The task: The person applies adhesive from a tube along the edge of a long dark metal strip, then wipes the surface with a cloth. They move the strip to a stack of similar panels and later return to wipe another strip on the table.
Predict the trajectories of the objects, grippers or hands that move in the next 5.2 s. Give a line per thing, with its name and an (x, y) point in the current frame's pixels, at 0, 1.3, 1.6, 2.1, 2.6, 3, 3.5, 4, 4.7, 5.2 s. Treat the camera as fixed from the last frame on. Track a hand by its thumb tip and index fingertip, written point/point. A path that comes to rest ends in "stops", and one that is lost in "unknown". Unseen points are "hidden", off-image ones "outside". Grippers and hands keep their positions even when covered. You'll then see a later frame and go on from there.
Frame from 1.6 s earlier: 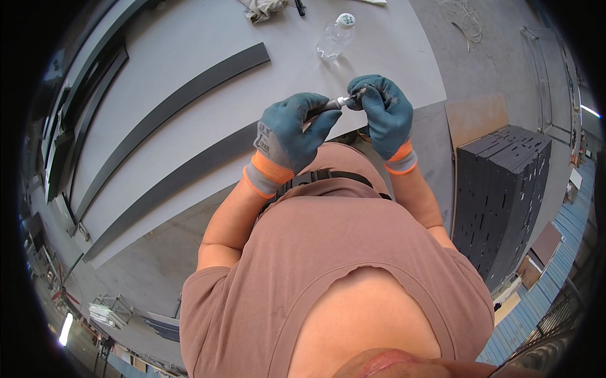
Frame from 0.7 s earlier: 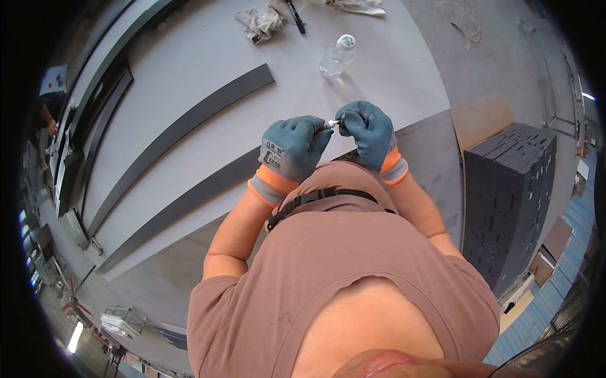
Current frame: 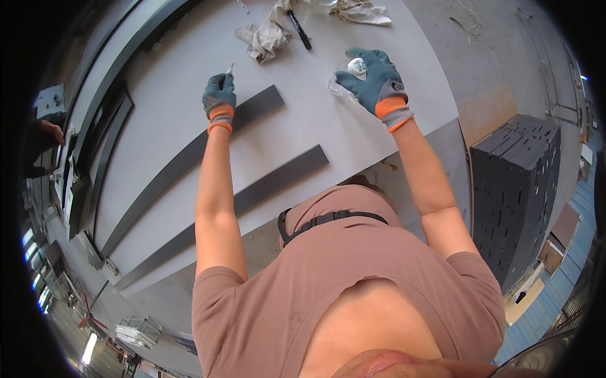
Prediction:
clear plastic bottle: (347, 79) (332, 13) stops
crumpled off-white cloth: (264, 40) (332, 75) (343, 56) (323, 60) (303, 65) (383, 86) (307, 114) (482, 131) (338, 143) (300, 140)
black marker pen: (299, 30) (299, 30) (294, 16) (230, 15) (224, 14) (245, 21) stops
narrow off-white rag: (279, 11) (279, 11) (284, 10) (227, 10) stops
long dark gray strip: (239, 204) (239, 204) (239, 204) (239, 204) (239, 204) (239, 204) (239, 204) (251, 207) (232, 220) (226, 217)
left hand: (230, 77)/(225, 78) (334, 87)/(333, 77) (305, 45)/(306, 30) (250, 34)/(245, 20) (247, 34)/(240, 19) (264, 71)/(253, 52) (298, 174)/(284, 162) (302, 183)/(281, 170) (282, 186)/(263, 170) (278, 184)/(257, 167)
right hand: (339, 78)/(353, 55) (337, 67)/(332, 63) (342, 62)/(346, 52) (324, 59)/(322, 50) (306, 75)/(301, 63) (381, 91)/(381, 84) (324, 118)/(313, 111) (478, 127)/(476, 125) (343, 166)/(335, 157) (293, 190)/(287, 185)

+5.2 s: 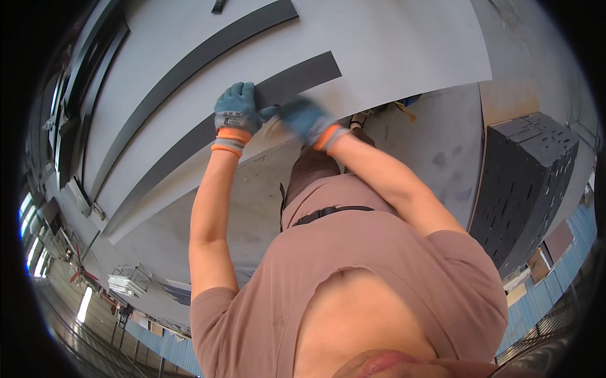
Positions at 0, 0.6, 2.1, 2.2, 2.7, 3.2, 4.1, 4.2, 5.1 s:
crumpled off-white cloth: (310, 60) (250, 53) (414, 90) (392, 78) (466, 117) (309, 26) (329, 25) stops
long dark gray strip: (201, 135) (222, 159) (220, 149) (219, 148) (212, 154) (194, 171) (177, 205) (167, 206) (168, 204)
left hand: (274, 106)/(251, 84) (293, 146)/(280, 123) (289, 131)/(274, 107) (289, 130)/(274, 105) (298, 130)/(280, 106) (300, 125)/(284, 104) (176, 194)/(185, 187) (166, 196)/(174, 188) (145, 203)/(147, 197)
right hand: (293, 120)/(286, 115) (265, 64)/(250, 61) (429, 88)/(420, 82) (404, 85)/(394, 73) (461, 112)/(463, 101) (319, 38)/(318, 10) (295, 150)/(278, 136) (302, 157)/(296, 145) (268, 179)/(232, 153)

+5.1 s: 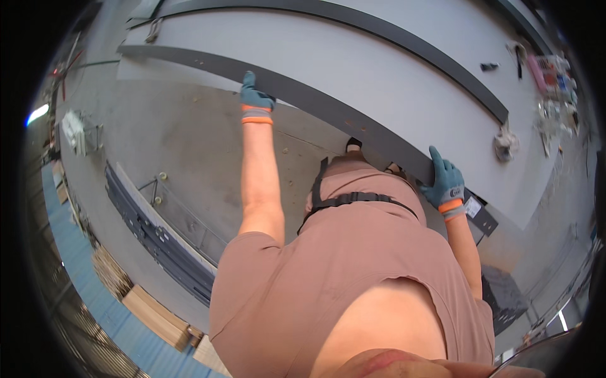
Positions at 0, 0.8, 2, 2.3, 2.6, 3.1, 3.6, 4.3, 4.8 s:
long dark gray strip: (327, 107) (451, 204) (508, 323) (493, 331) (470, 342) (455, 354) (434, 360) (419, 367) (424, 369)
left hand: (250, 72)/(258, 71) (199, 59)/(233, 27) (535, 324)/(535, 325) (524, 329)/(522, 329) (498, 343)/(495, 342) (482, 352)/(477, 352) (458, 353)/(454, 352) (439, 362)/(437, 360) (440, 363)/(439, 362)
right hand: (423, 184)/(434, 147) (463, 229)/(492, 217) (471, 318)/(481, 332) (461, 325)/(464, 340) (444, 335)/(444, 347) (431, 351)/(429, 356) (411, 363)/(411, 369) (400, 371)/(403, 375) (407, 374)/(411, 377)

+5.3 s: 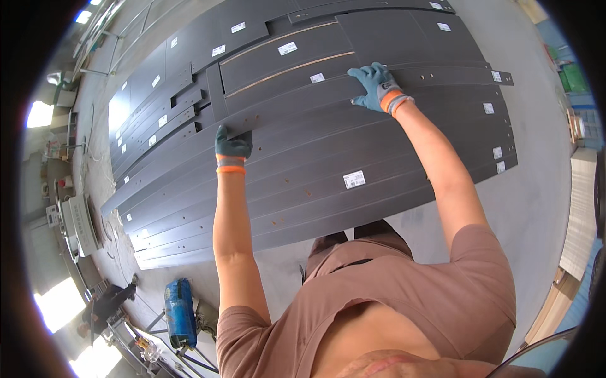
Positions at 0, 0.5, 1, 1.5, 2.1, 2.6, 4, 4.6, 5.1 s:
long dark gray strip: (284, 107) (285, 81) (298, 73) (296, 79) (290, 87) (290, 90) (291, 87) (297, 84) (296, 85)
long dark gray strip: hidden hidden hidden hidden hidden (259, 72) (259, 72) (259, 72) (284, 71)
left hand: (222, 125)/(228, 122) (234, 98)/(243, 97) (246, 96)/(241, 95) (265, 101)/(258, 85) (268, 101)/(256, 89) (270, 101)/(258, 90) (281, 95)/(269, 87) (282, 92)/(270, 83) (279, 96)/(268, 87)
right hand: (355, 99)/(352, 71) (347, 73)/(343, 52) (339, 69)/(340, 56) (315, 75)/(319, 64) (307, 81)/(312, 73) (308, 84)/(312, 72) (319, 76)/(319, 67) (324, 74)/(324, 64) (320, 65)/(320, 53)

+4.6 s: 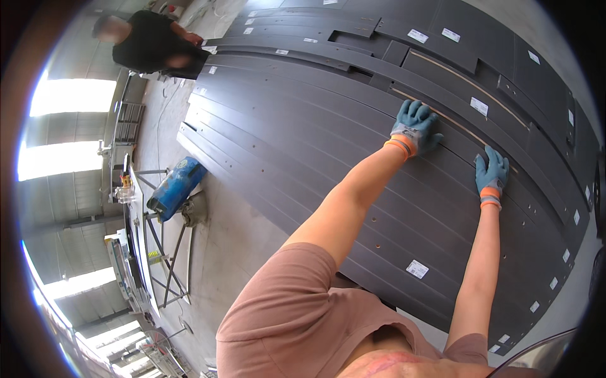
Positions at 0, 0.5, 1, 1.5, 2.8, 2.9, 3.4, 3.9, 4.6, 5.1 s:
long dark gray strip: (454, 140) (432, 134) (430, 134) (427, 138) (432, 135) (433, 135) (432, 135) (432, 135) (437, 125) (436, 122)
long dark gray strip: (426, 88) (449, 109) (453, 119) (446, 125) (454, 126) (455, 125) (455, 125) (454, 125) (457, 120) (456, 117)
left hand: (438, 136)/(434, 115) (430, 134)/(429, 115) (427, 129)/(428, 106) (425, 134)/(423, 110) (422, 130)/(422, 111) (421, 129)/(421, 110) (421, 129)/(422, 109) (422, 129)/(423, 108) (418, 124)/(418, 104) (419, 122)/(418, 104)
right hand: (480, 155)/(488, 146) (487, 147)/(496, 138) (502, 151)/(513, 145) (508, 161)/(515, 157) (507, 163)/(516, 161) (505, 163)/(515, 160) (512, 161)/(518, 163) (513, 164)/(517, 166) (511, 161)/(516, 161) (508, 165)/(515, 162)

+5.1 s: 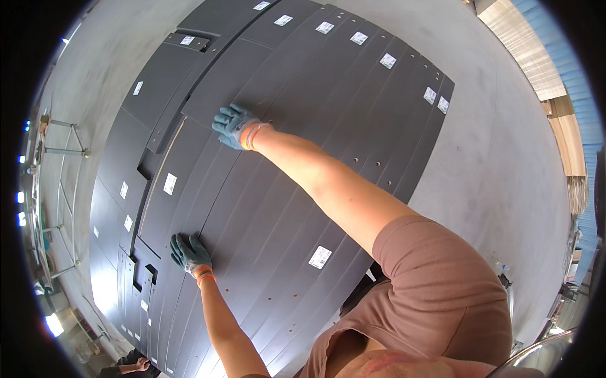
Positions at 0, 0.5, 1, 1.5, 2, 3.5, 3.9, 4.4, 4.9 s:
long dark gray strip: (210, 189) (217, 161) (217, 161) (281, 82) (291, 62) (295, 70) (215, 187) stops
long dark gray strip: (195, 182) (209, 142) (209, 142) (209, 142) (209, 142) (209, 142) (209, 142) (209, 142) hidden
left hand: (192, 236)/(177, 234) (237, 158)/(219, 149) (297, 64)/(277, 57) (303, 55)/(284, 49) (302, 56)/(284, 51) (314, 57)/(303, 48) (320, 50)/(308, 42) (319, 54)/(307, 46) (384, 284)/(373, 286)
right hand: (223, 138)/(222, 126) (311, 87)/(308, 71) (343, 43)/(342, 36) (327, 19)/(326, 18) (326, 23)/(329, 28) (333, 18)/(327, 21) (329, 21)/(325, 19) (371, 59)/(366, 47) (392, 231)/(382, 231)

